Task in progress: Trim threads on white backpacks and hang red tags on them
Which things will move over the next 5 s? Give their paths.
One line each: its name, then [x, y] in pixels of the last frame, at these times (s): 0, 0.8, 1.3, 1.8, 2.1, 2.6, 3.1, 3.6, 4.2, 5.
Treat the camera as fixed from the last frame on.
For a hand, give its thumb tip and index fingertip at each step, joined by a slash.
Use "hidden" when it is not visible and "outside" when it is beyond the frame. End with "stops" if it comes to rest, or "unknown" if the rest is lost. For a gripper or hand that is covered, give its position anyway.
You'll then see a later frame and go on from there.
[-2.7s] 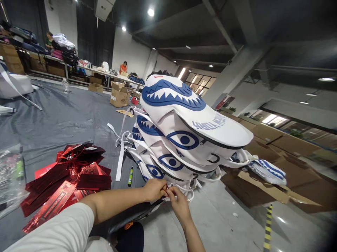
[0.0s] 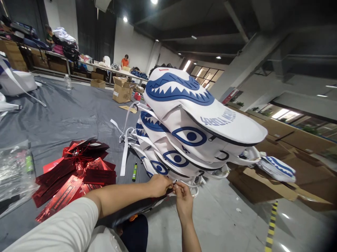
red hang tag: [160, 200] [164, 188] stops
red hang tag: hidden hidden hidden hidden hidden [83, 182] [120, 193] [152, 202] [170, 190] [166, 193]
left hand: [171, 187]/[173, 188] [83, 156]/[81, 149] [86, 153]/[86, 151] [89, 153]/[88, 150] [90, 153]/[90, 150] [83, 146]/[83, 145] [132, 174]/[133, 171] [160, 193]/[161, 186] [161, 176]/[166, 173] [184, 173]/[188, 174]
right hand: [176, 184]/[177, 183] [106, 179]/[104, 178] [91, 169]/[89, 169] [98, 165]/[95, 169] [88, 169]/[91, 171] [87, 168]/[90, 175] [132, 177]/[128, 186] [159, 189]/[155, 195] [203, 199]/[198, 190] [207, 176]/[203, 175]

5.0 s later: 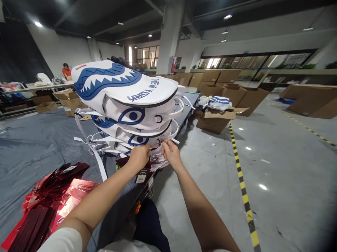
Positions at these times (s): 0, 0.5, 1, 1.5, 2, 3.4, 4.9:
red hang tag: [142, 175] [151, 171] [152, 165] [152, 168] [158, 159] [158, 154] [156, 161]
left hand: [148, 150]/[153, 148] [150, 156]/[148, 148] [152, 151]/[155, 150] [162, 152]/[164, 154] [163, 150]/[164, 152] [156, 148]/[159, 150] [157, 155]/[158, 154]
right hand: [163, 142]/[162, 142] [169, 137]/[168, 140] [159, 142]/[158, 142] [170, 137]/[168, 141] [168, 142]/[165, 139] [159, 147]/[163, 151] [157, 151]/[162, 156]

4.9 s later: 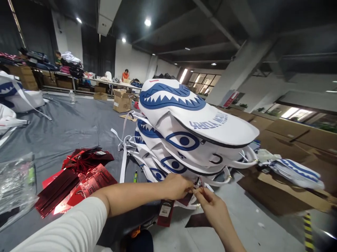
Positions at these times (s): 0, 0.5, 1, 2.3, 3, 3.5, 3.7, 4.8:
red hang tag: [198, 220] [195, 217] [194, 218] [190, 215] [191, 214] [183, 208] [183, 202] [184, 179]
left hand: [188, 192]/[189, 191] [190, 190]/[192, 188] [191, 189]/[195, 187] [190, 188]/[193, 187] [193, 186]/[198, 184] [194, 183]/[194, 176] [192, 175]/[193, 178] [213, 180]/[209, 163]
right hand: [194, 189]/[196, 198] [194, 187]/[197, 195] [198, 187]/[199, 196] [198, 186]/[200, 196] [205, 186]/[205, 186] [189, 186]/[183, 195] [189, 184]/[184, 190] [246, 163]/[248, 169]

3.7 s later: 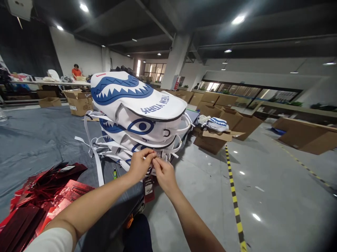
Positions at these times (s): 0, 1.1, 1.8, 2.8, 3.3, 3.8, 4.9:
red hang tag: [153, 176] [149, 158] [150, 151] [153, 155] [151, 155] [151, 157] [149, 160]
left hand: [154, 152]/[156, 154] [166, 149]/[163, 138] [151, 139]/[152, 137] [162, 141]/[165, 141] [158, 142]/[161, 142] [157, 144]/[159, 144] [155, 145]/[156, 145]
right hand: [153, 160]/[152, 166] [180, 129]/[183, 132] [174, 131]/[175, 132] [163, 135]/[163, 136] [160, 140]/[159, 142] [160, 141]/[158, 143] [159, 142]/[158, 146]

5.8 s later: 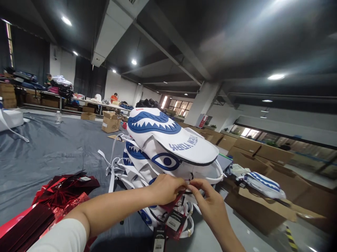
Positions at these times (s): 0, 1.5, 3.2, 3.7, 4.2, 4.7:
red hang tag: [172, 202] [176, 197] [185, 201] [185, 201] hidden hidden
green lighter: [120, 215] [120, 215] [120, 215] [120, 215] [117, 206] [118, 209]
left hand: [181, 188]/[184, 186] [181, 186]/[182, 186] [58, 196]/[51, 183] outside outside outside

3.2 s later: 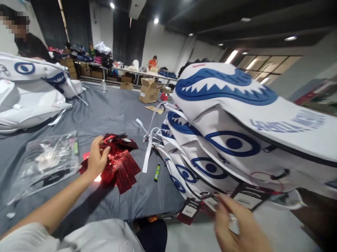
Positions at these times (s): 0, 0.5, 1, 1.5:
left hand: [111, 149]/[106, 138] [62, 206]/[59, 193] [68, 204]/[67, 195] [69, 203]/[66, 194]

